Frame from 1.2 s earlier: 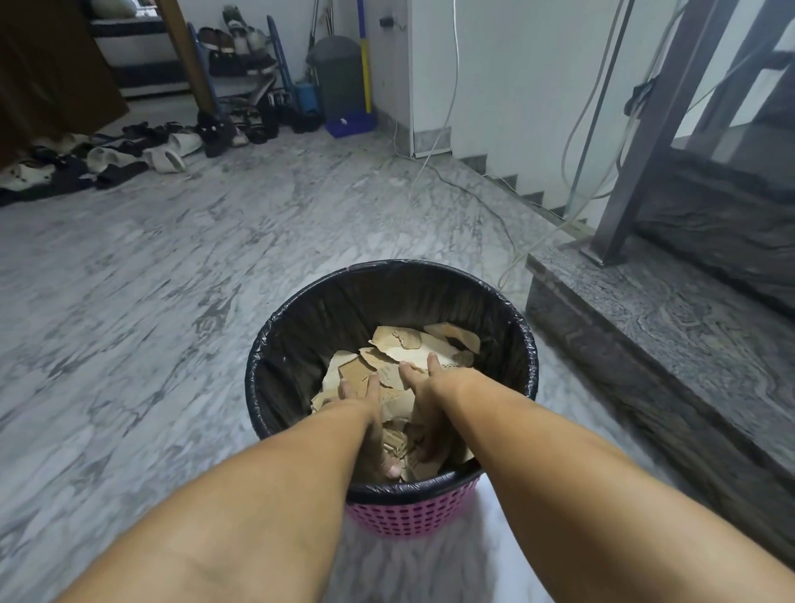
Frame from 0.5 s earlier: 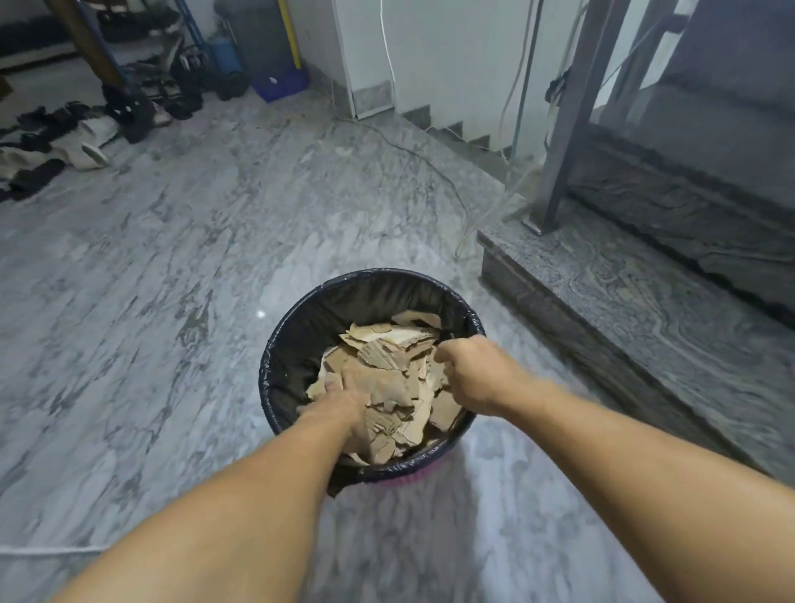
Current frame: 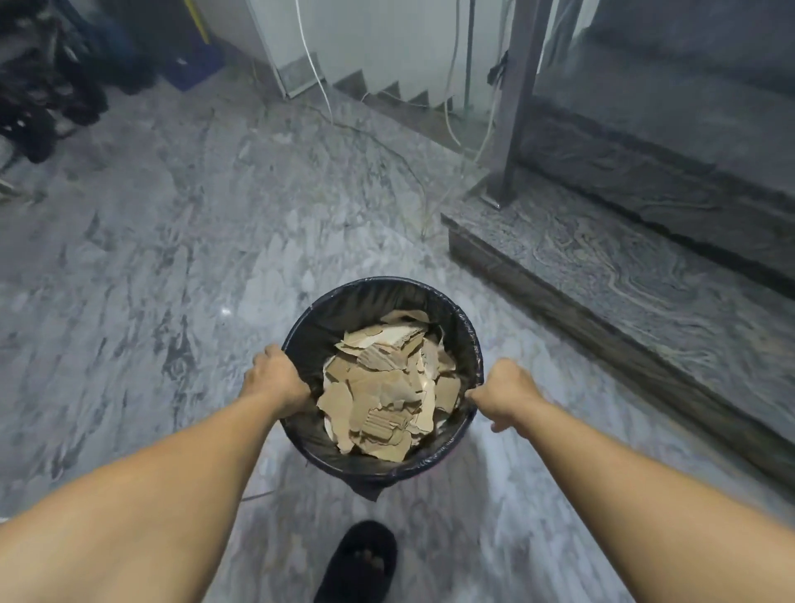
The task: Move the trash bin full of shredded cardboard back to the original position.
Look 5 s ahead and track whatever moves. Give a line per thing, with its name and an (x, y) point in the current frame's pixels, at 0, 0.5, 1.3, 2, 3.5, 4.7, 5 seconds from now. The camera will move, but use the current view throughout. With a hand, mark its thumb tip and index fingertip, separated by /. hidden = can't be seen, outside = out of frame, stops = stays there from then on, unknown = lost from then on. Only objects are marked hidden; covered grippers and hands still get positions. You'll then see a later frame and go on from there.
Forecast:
pink trash bin with black liner: (381, 382) (386, 376) hidden hidden hidden outside outside
bunch of shredded cardboard: (384, 393) (386, 382) hidden hidden hidden outside outside
left hand: (300, 392)/(278, 364) (307, 344)/(302, 345) (715, 569)/(608, 559) unknown
right hand: (473, 389)/(485, 395) (490, 427)/(483, 418) unknown

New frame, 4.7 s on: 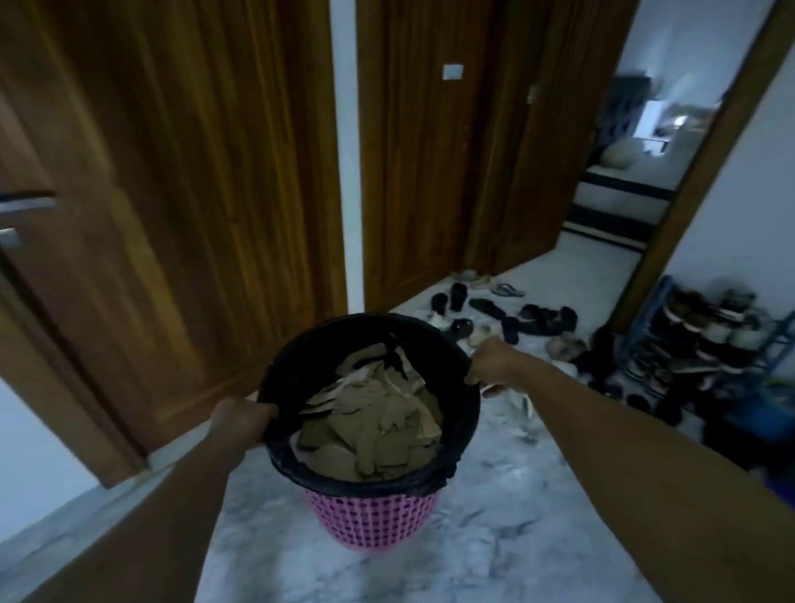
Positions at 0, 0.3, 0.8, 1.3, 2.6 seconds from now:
pink trash bin with black liner: (371, 423) (510, 390) (707, 398) outside outside
bunch of shredded cardboard: (370, 419) (510, 387) (705, 402) outside outside
left hand: (278, 416)/(268, 422) (432, 367)/(426, 369) (630, 367)/(628, 363) outside outside
right hand: (468, 379)/(476, 378) (613, 377)/(615, 372) outside outside outside

